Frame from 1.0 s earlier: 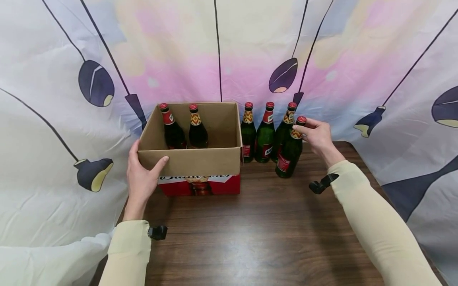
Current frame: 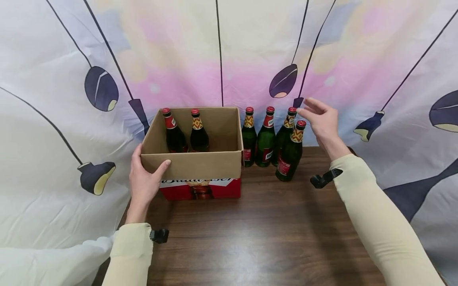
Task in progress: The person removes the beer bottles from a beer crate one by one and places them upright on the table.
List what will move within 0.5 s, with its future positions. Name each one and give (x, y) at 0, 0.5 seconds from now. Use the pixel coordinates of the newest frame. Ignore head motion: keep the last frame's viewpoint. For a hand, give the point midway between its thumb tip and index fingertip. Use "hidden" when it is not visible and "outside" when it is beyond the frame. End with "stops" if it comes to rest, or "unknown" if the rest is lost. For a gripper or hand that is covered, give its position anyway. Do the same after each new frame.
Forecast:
right hand: (294, 103) (248, 85)

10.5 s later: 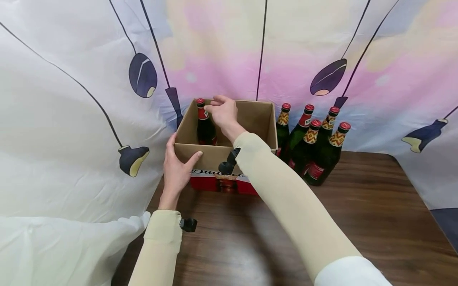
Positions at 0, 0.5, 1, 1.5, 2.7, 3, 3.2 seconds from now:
right hand: (203, 101) (199, 106) (194, 112) (194, 113) (187, 121) (193, 119) (196, 116)

